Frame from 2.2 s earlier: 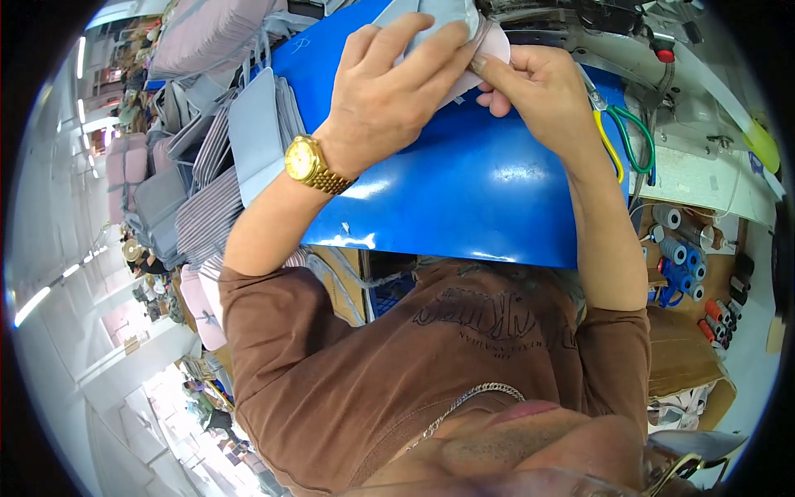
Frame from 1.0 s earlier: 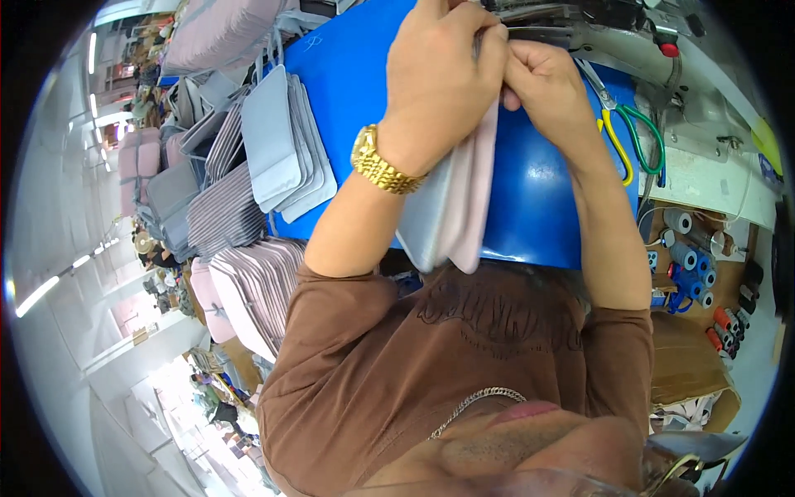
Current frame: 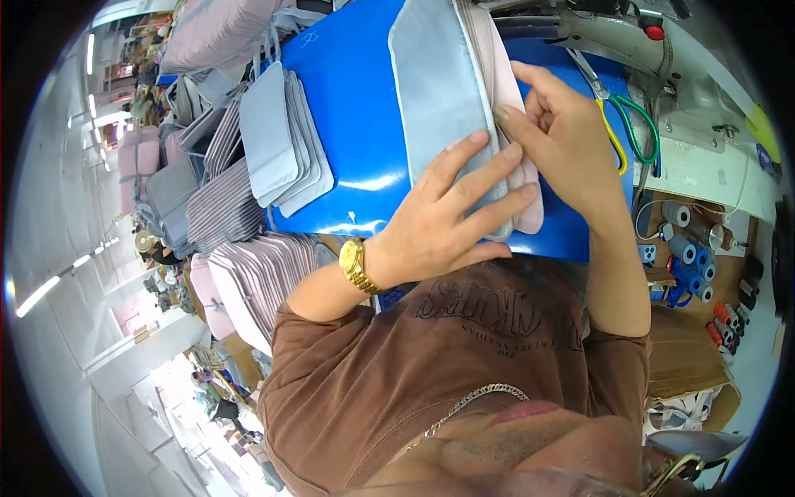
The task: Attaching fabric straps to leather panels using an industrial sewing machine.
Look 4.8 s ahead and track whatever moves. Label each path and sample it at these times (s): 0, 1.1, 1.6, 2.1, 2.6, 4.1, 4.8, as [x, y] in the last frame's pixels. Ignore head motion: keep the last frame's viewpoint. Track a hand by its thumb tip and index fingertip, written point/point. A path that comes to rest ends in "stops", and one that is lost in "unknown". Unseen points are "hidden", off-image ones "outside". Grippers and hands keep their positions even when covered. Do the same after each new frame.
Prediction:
gray and pink zippered pouch: [457, 106] [462, 25] [444, 30] [442, 18] [437, 14] [456, 123] [439, 47]
left hand: [506, 243]/[529, 184] [481, 64]/[499, 48] [461, 81]/[443, 67] [446, 56]/[476, 21] [473, 67]/[490, 49] [483, 29]/[482, 12] [505, 113]/[496, 82]
right hand: [507, 111]/[508, 72] [501, 57]/[487, 35] [491, 91]/[492, 69] [488, 65]/[488, 85] [465, 65]/[445, 90] [500, 78]/[516, 92] [502, 117]/[507, 138]

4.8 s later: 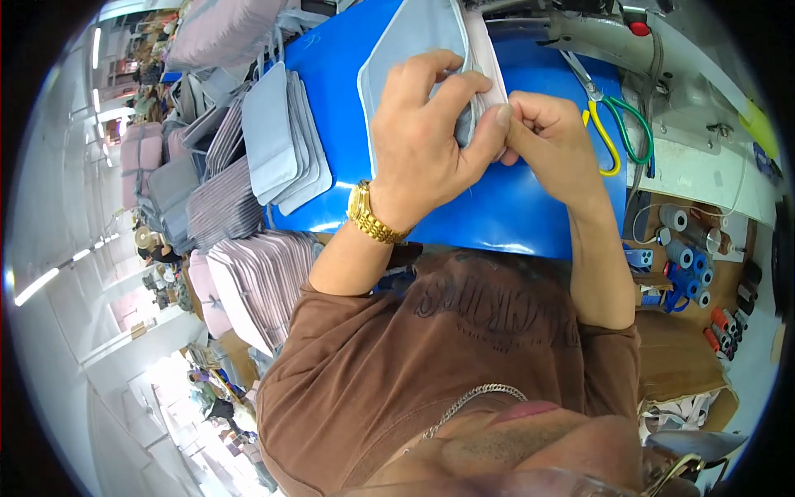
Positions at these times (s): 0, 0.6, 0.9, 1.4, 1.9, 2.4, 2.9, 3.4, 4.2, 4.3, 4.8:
gray and pink zippered pouch: [429, 50] [429, 32] [423, 27] [447, 39] [407, 32] [375, 85] [452, 145] [478, 151] [470, 115] [471, 115] [477, 103]
left hand: [494, 113]/[484, 83] [474, 50]/[461, 23] [452, 74]/[436, 63] [457, 55]/[471, 31] [467, 71]/[484, 48] [489, 24]/[482, 11] [458, 4]/outside outside/[462, 1] [420, 13]/[418, 6] [433, 31]/[428, 29] [489, 61]/[471, 77]
right hand: [491, 117]/[496, 139] [483, 48]/[479, 61] [461, 76]/[456, 84] [468, 73]/[440, 96] [459, 62]/[440, 87] [466, 43]/[450, 71] [488, 50]/[498, 80] [482, 48]/[505, 76] [630, 38]/[618, 42] [574, 59]/[567, 53] [499, 76]/[495, 39]

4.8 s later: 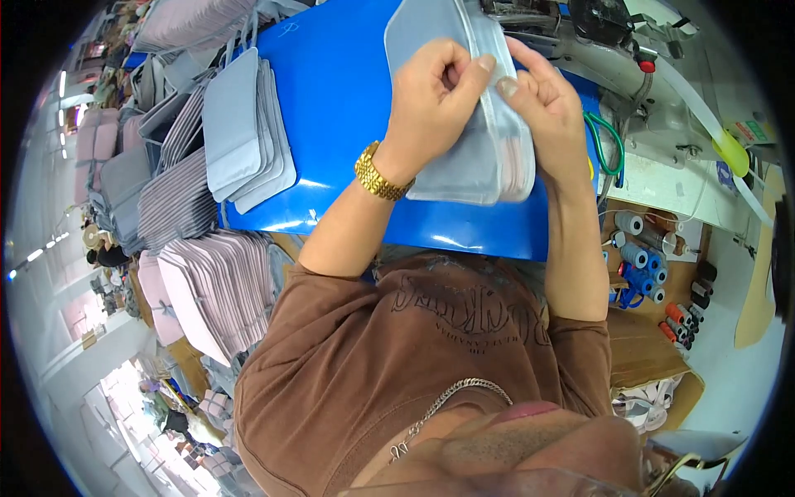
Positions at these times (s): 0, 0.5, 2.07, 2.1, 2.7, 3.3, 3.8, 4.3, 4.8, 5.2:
gray and pink zippered pouch: [470, 106] [461, 74] [433, 57] [427, 57] hidden hidden hidden hidden hidden hidden
pink fabric strap loop: hidden hidden hidden hidden hidden hidden [634, 394] [670, 459] [518, 306] [511, 85]
left hand: [490, 68]/[466, 81] [474, 0]/[454, 21] [480, 78]/[469, 80] [471, 85]/[461, 85] [437, 6]/[435, 5] [441, 62]/[435, 45] [444, 64]/[437, 45] [461, 81]/[456, 61] [474, 263]/[461, 254] outside
right hand: [497, 83]/[495, 48] [604, 106]/[599, 75] unknown

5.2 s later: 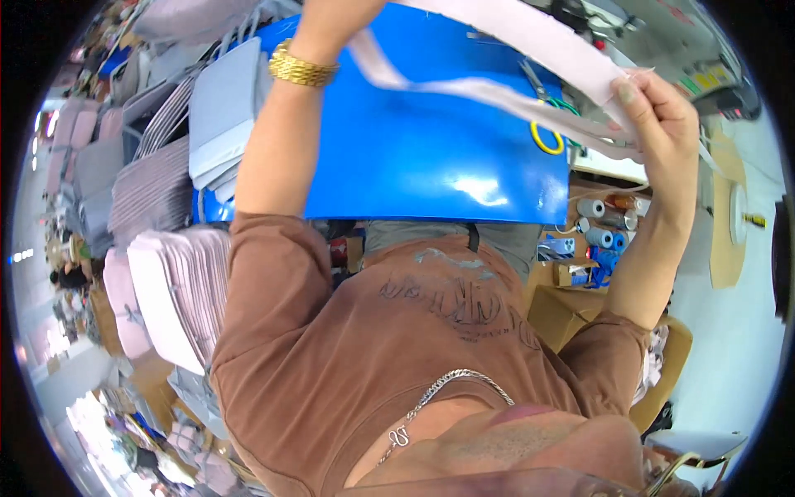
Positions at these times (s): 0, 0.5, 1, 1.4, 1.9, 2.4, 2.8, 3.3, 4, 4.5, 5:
pink fabric strap loop: [509, 56] [441, 104] [434, 124] [432, 141] [435, 159] [487, 154] [486, 122] [536, 168] [511, 157] [477, 106] [467, 82]
gray rounded panel: [224, 109] [226, 128] [297, 153] [372, 204] [378, 206] [371, 198] [393, 170] [441, 107] [438, 83] [445, 44] [435, 21]
left hand: outside [263, 146]/[259, 136] [366, 159]/[370, 149] [412, 153]/[410, 143] [416, 163]/[418, 154] [424, 156]/[426, 146] [405, 95]/[396, 95] [465, 29]/[458, 25] outside [455, 35]/[469, 17] [450, 39]/[478, 28]
right hand: [613, 92]/[599, 89] [478, 136]/[475, 137] [453, 145]/[443, 153] [438, 181]/[436, 177] [432, 189]/[433, 183] [425, 189]/[428, 191] [467, 165]/[462, 165] [528, 119]/[513, 127] [515, 91]/[496, 99] [493, 54]/[480, 52] [490, 48]/[482, 37]

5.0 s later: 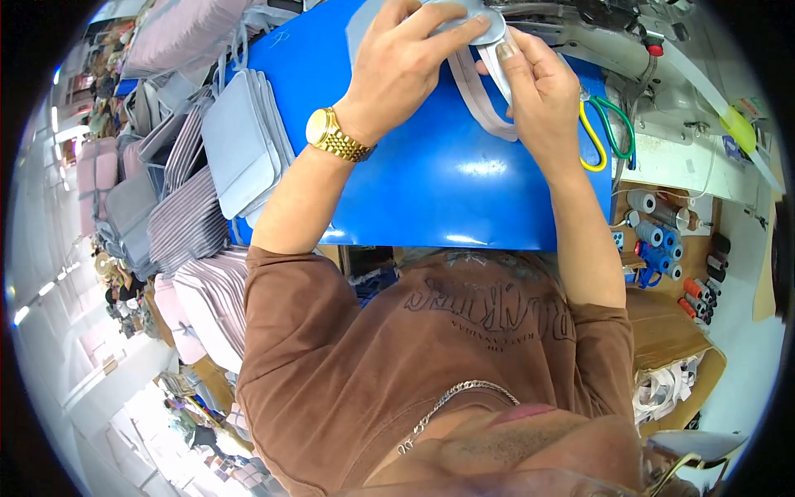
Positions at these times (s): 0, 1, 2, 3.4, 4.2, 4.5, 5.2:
pink fabric strap loop: [478, 93] [359, 24] [504, 94] [506, 86] hidden hidden [474, 78]
gray rounded panel: [422, 19] [460, 129] [407, 29] [430, 114] [422, 106] [420, 57] [431, 23]
left hand: [446, 41]/[479, 21] [501, 60]/[506, 27] [413, 79]/[486, 76] [474, 233]/[488, 196] unknown

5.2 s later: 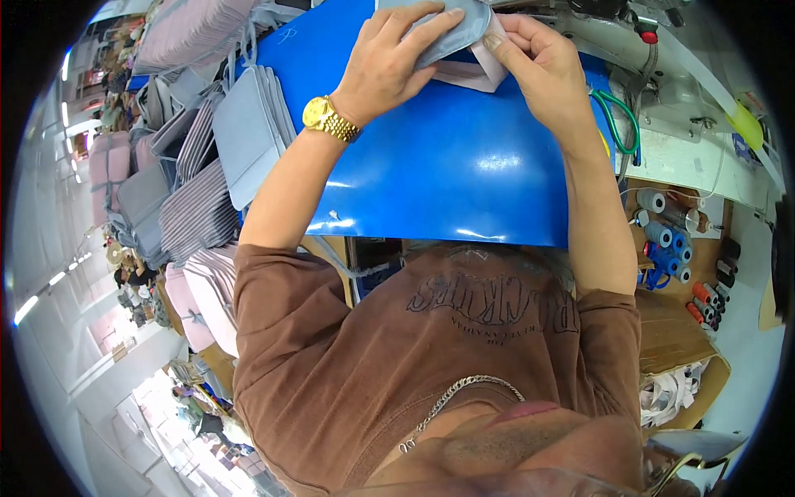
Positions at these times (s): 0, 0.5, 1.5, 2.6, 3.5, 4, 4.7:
pink fabric strap loop: [478, 72] [482, 82] [514, 97] [444, 93] [534, 222] [502, 56] hidden
gray rounded panel: [435, 19] [348, 37] [433, 93] [442, 15] [457, 156] [438, 134] [443, 110]
left hand: [431, 45]/[463, 19] [461, 39]/[468, 21] [436, 165]/[460, 140] [430, 63]/[480, 49] [480, 35]/[473, 32] [369, 94]/[358, 81] [392, 127]/[393, 114]
right hand: [490, 40]/[478, 25] [493, 37]/[484, 27] [517, 130]/[512, 105] [498, 69]/[480, 67] [496, 52]/[501, 59] [487, 142]/[501, 168] [625, 43]/[614, 44]

